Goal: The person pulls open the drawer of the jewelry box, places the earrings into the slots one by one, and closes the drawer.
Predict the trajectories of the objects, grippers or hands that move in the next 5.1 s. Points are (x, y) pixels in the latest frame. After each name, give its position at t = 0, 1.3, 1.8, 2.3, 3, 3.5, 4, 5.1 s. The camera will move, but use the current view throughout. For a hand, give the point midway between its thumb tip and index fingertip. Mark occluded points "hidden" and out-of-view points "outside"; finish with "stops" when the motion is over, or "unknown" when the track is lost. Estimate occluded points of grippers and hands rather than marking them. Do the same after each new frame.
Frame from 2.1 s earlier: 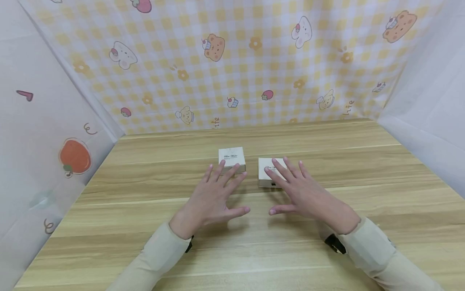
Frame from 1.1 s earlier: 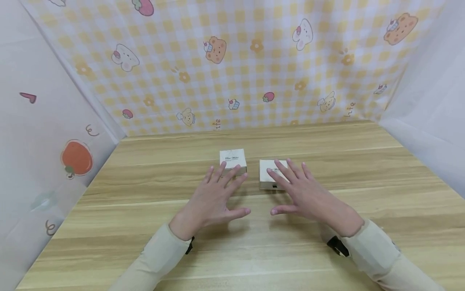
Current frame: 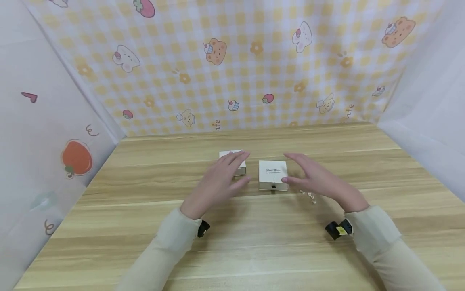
left hand: (248, 166) (260, 170) (261, 173) (261, 173) (260, 175) (258, 181) (256, 183) (253, 182)
right hand: (282, 167) (279, 173) (278, 174) (278, 174) (277, 175) (275, 176) (273, 178) (271, 182)

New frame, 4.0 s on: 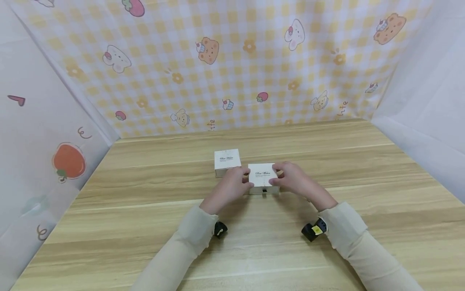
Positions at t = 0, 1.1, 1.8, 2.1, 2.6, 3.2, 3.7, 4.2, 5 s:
white jewelry box with sliding drawer: (263, 178) (261, 178) (255, 183) (253, 184) (251, 185) (250, 186) (249, 188) stops
left hand: (251, 183) (248, 182) (243, 187) (240, 189) (238, 191) (241, 188) (242, 191) (241, 191) (239, 194)
right hand: (268, 178) (266, 181) (260, 187) (259, 188) (256, 185) (256, 183) (254, 185) (253, 184) (244, 197)

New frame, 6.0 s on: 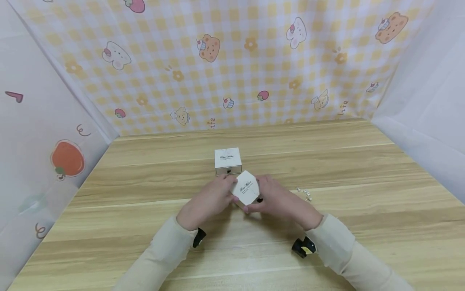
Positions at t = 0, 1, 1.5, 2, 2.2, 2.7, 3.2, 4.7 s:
left hand: (235, 191) (238, 193) (240, 194) (242, 197) stops
right hand: (242, 201) (251, 195) (250, 195) (247, 196) (247, 196) (247, 196) (247, 196) (256, 199)

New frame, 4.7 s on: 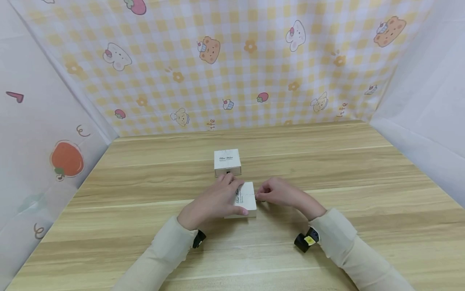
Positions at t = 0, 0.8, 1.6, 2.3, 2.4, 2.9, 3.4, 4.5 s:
right hand: (255, 200) (260, 201) (266, 200) (273, 198) (274, 198) (280, 198) (282, 198) (287, 198)

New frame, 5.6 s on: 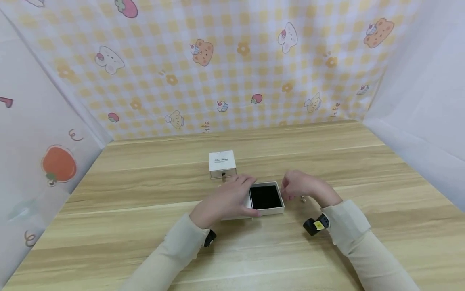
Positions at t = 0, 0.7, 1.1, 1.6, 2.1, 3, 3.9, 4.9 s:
right hand: (282, 199) (283, 199) (282, 199) (283, 198) (283, 194) (297, 186) stops

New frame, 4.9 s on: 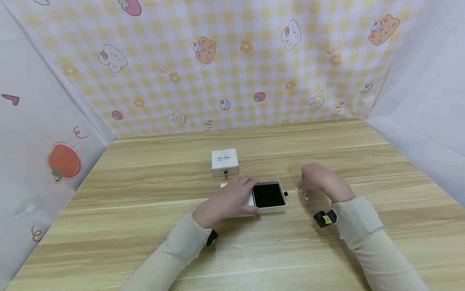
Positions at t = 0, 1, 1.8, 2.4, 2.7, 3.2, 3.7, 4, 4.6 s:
small pearl earring: (302, 189) (283, 176) (266, 181) (266, 184) (267, 185) (265, 179) stops
right hand: (302, 188) (285, 177) (267, 180) (267, 183) (267, 184) (267, 178) stops

